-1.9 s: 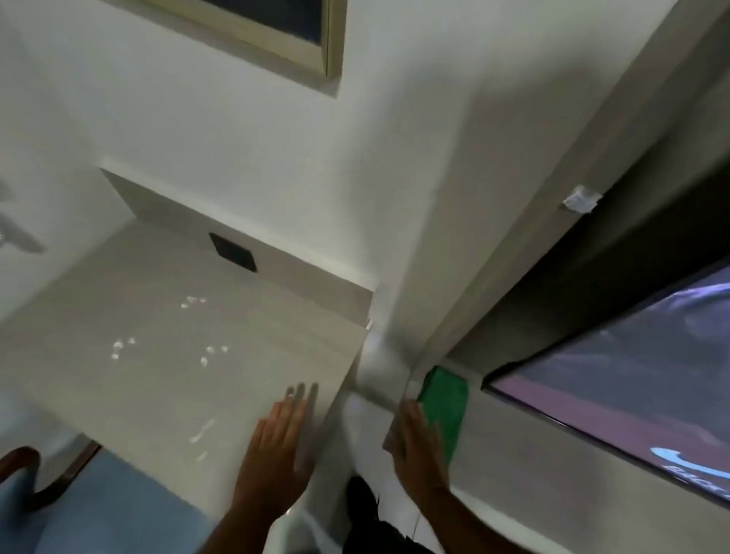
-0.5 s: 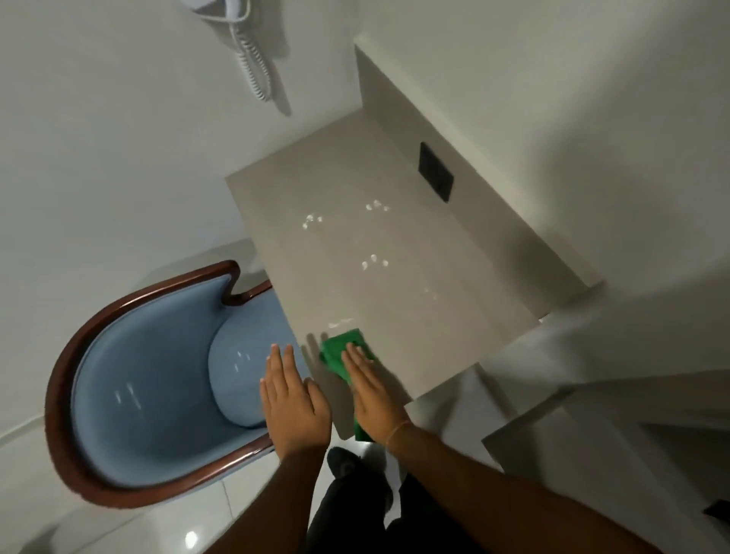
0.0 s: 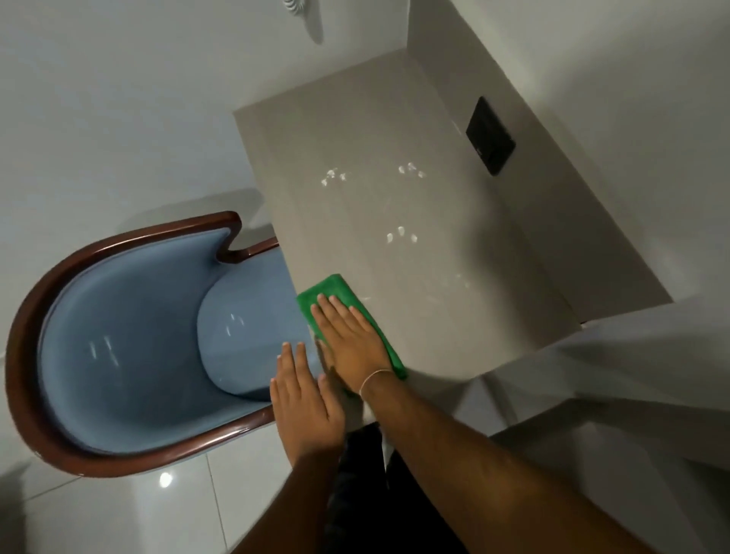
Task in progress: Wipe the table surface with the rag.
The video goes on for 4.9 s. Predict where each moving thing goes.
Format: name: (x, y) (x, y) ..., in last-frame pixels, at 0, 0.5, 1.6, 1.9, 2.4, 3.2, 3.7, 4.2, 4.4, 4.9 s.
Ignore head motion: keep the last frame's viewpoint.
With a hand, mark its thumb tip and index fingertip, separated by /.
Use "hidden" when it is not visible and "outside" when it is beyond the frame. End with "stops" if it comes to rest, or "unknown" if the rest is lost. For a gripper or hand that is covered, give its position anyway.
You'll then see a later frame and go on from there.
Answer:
green rag: (348, 322) (508, 275) (469, 218) (411, 300) (381, 155) (431, 141) (306, 151) (404, 168) (402, 107) (302, 193)
left hand: (318, 376)/(296, 346) (328, 357)/(309, 329) (320, 287)/(301, 262) (306, 245)/(288, 224) (314, 242)/(298, 219) (319, 248)/(298, 226) (321, 247)/(291, 221) (321, 242)/(298, 221) (320, 240)/(297, 218) (316, 241)/(289, 218)
right hand: (322, 335)/(321, 300) (490, 280)/(505, 252) (458, 221)/(471, 200) (398, 319)/(406, 287) (370, 165)/(367, 144) (421, 150)/(431, 128) (297, 177)/(284, 157) (399, 186)/(401, 165) (392, 118)/(399, 98) (293, 223)/(277, 198)

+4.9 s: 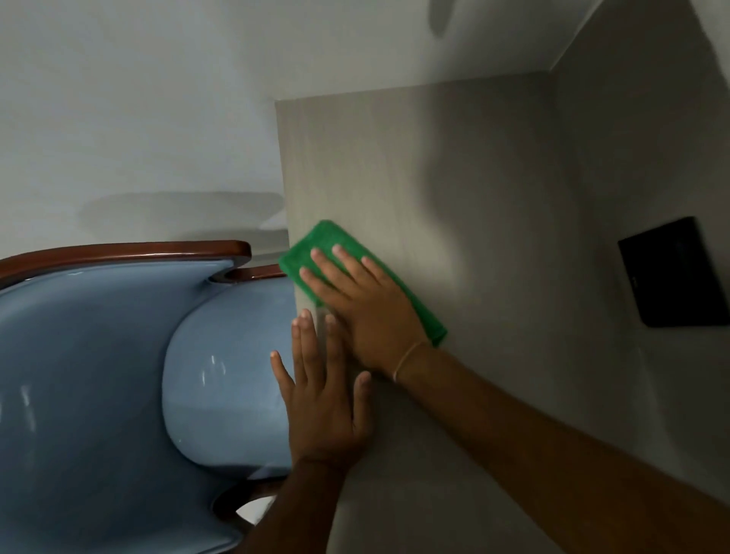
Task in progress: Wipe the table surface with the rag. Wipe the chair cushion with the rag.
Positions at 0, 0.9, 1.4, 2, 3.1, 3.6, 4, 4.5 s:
green rag: (354, 280) (554, 255) (466, 292) (309, 466) (9, 362) (98, 343) (39, 511) (145, 523)
left hand: (359, 367)/(326, 317) (364, 366)/(339, 318) (366, 366)/(343, 317) (159, 463)/(144, 399) outside outside stops
right hand: (328, 312)/(312, 268) (510, 254)/(544, 220) (435, 297)/(446, 252) (288, 499)/(321, 445) outside/(48, 325) (97, 322)/(140, 319) (21, 506)/(57, 455) (106, 521)/(147, 480)

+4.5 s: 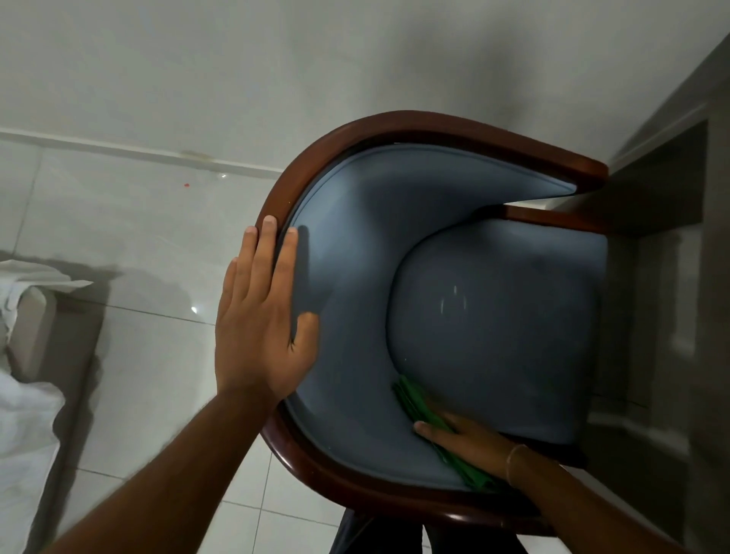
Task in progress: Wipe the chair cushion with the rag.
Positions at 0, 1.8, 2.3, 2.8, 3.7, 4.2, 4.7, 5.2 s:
green rag: (439, 434) (509, 184) (523, 289) (518, 323) (484, 299) (449, 271) (458, 379) (434, 268)
left hand: (304, 309)/(286, 230) (321, 290)/(283, 228) (315, 294)/(277, 226) (310, 294)/(279, 227) (309, 295)/(281, 229) (321, 300)/(294, 235) (422, 334)/(402, 288) (407, 347)/(383, 307)
right hand: (414, 419)/(415, 390) (490, 188)/(526, 189) (546, 270)/(520, 256) (521, 291)/(488, 293) (464, 317)/(479, 285) (433, 297)/(431, 265) (455, 430)/(419, 377) (441, 291)/(421, 263)

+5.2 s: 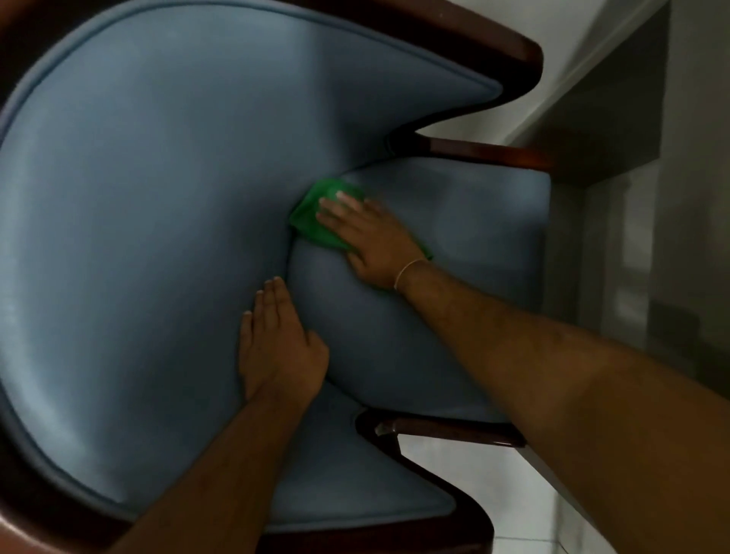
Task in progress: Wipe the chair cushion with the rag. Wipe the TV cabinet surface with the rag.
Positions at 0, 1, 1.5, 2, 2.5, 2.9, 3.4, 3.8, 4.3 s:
green rag: (342, 219) (395, 369) (415, 372) (533, 245) (383, 223) (345, 278) (402, 309) outside outside
left hand: (301, 326)/(265, 274) (311, 332)/(288, 296) (314, 333)/(298, 297) (321, 340)/(302, 299) (320, 338)/(303, 300) (322, 334)/(310, 298) (341, 337)/(303, 254) outside/(617, 234) unknown
right hand: (352, 250)/(325, 214) (388, 416)/(371, 371) (404, 406)/(395, 362) (517, 256)/(535, 230) (369, 257)/(358, 215) (334, 307)/(329, 263) (405, 297)/(401, 283) outside unknown

